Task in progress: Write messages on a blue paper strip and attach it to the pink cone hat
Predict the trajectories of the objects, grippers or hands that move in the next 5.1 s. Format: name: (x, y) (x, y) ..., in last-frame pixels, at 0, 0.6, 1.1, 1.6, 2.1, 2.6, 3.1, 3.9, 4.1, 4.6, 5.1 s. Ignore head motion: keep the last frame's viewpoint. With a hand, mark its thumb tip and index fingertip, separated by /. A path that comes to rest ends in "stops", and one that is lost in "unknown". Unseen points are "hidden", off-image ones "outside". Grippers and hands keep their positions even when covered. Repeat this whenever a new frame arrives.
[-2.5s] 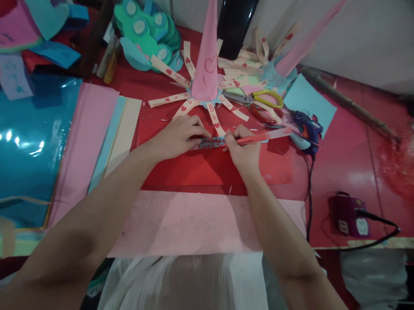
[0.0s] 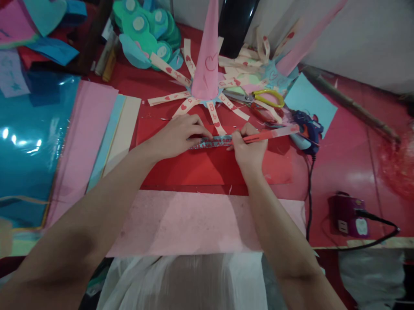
red pen: (263, 135) (268, 134) (277, 133) (259, 137) (275, 136) (273, 143) (274, 136) (283, 139) (283, 139) (280, 137) (258, 142)
blue paper strip with red writing: (202, 144) (202, 144) (202, 143) (201, 144) (201, 144) (206, 139) (198, 138) (195, 147) (195, 148) (192, 150) (189, 149)
left hand: (202, 139)/(210, 140) (202, 139)/(210, 140) (202, 139)/(210, 139) (202, 139)/(210, 139) (201, 139)/(211, 139) (199, 136)/(210, 137) (229, 152)/(233, 142) (244, 168)/(245, 148) (244, 169)/(244, 151) (243, 172)/(244, 153) (244, 173)/(242, 155)
right hand: (235, 132)/(243, 143) (237, 130)/(245, 142) (242, 130)/(250, 141) (233, 134)/(240, 144) (249, 122)/(251, 137) (259, 116)/(255, 122) (272, 114)/(263, 116) (278, 114)/(248, 125) (275, 114)/(249, 124) (259, 118)/(254, 131) (242, 132)/(238, 123)

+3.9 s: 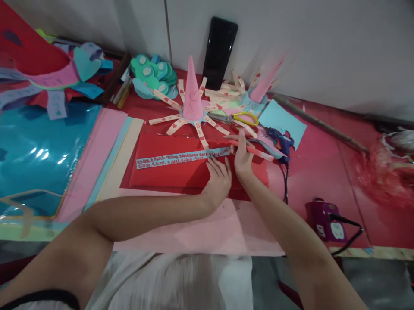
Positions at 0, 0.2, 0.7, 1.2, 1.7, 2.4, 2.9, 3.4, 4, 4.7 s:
red pen: (251, 150) (251, 149) (248, 148) (232, 152) (236, 153) (243, 157) (238, 151) stops
left hand: (224, 174)/(226, 158) (224, 175)/(225, 160) (223, 178)/(225, 162) (225, 178)/(224, 164) (231, 188)/(229, 169) stops
right hand: (244, 131)/(225, 139) (242, 131)/(226, 139) (231, 134)/(230, 144) (219, 144)/(217, 138) (222, 142)/(219, 139) (224, 145)/(222, 152) (216, 146)/(224, 155) (214, 148)/(222, 157) (216, 146)/(223, 155) (217, 146)/(225, 155)

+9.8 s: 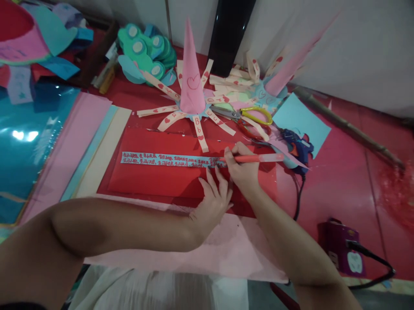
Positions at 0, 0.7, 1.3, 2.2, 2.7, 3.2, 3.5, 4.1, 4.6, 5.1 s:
red pen: (252, 158) (249, 162) (256, 154) (268, 152) (266, 152) (263, 153) (257, 158) (253, 152) stops
right hand: (226, 148)/(233, 161) (227, 154)/(235, 164) (231, 150)/(239, 160) (242, 136)/(245, 152) (241, 136)/(244, 152) (240, 137)/(236, 152) (234, 138)/(240, 148) (225, 146)/(235, 161) stops

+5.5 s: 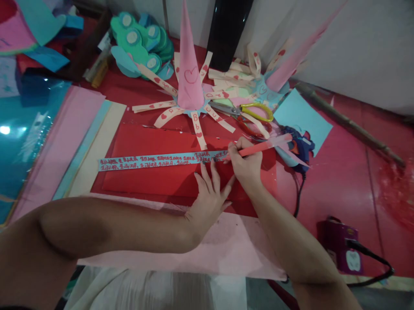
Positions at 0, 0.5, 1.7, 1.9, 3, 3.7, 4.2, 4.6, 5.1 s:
red pen: (257, 147) (254, 149) (262, 147) (263, 147) (261, 147) (263, 146) (268, 145) (264, 144) (264, 143)
right hand: (229, 144)/(237, 158) (228, 146)/(238, 158) (234, 144)/(242, 156) (235, 141)/(242, 154) (235, 143)/(243, 156) (235, 145)/(243, 156) (239, 139)/(249, 153) (239, 143)/(250, 155) (238, 145)/(250, 155)

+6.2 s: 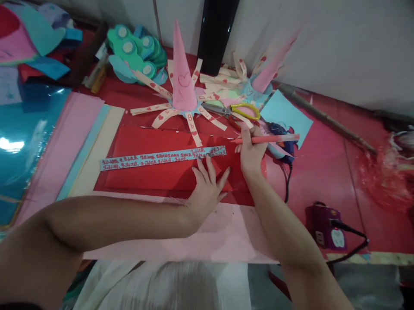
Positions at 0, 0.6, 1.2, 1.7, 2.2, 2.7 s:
red pen: (266, 139) (242, 148) (236, 149) (235, 158) (237, 161) hidden
blue paper strip with red writing: (163, 158) (165, 157) (161, 158) (161, 171) (160, 173) (160, 174)
left hand: (223, 192)/(229, 167) (218, 188)/(219, 164) (193, 160)/(192, 147) (192, 160)/(191, 155) (191, 160)/(192, 156) (193, 161)/(198, 157)
right hand: (244, 126)/(246, 140) (238, 129)/(239, 128) (250, 143)/(240, 130) (250, 149)/(238, 139) (237, 154)/(242, 146) (245, 165)/(242, 151)

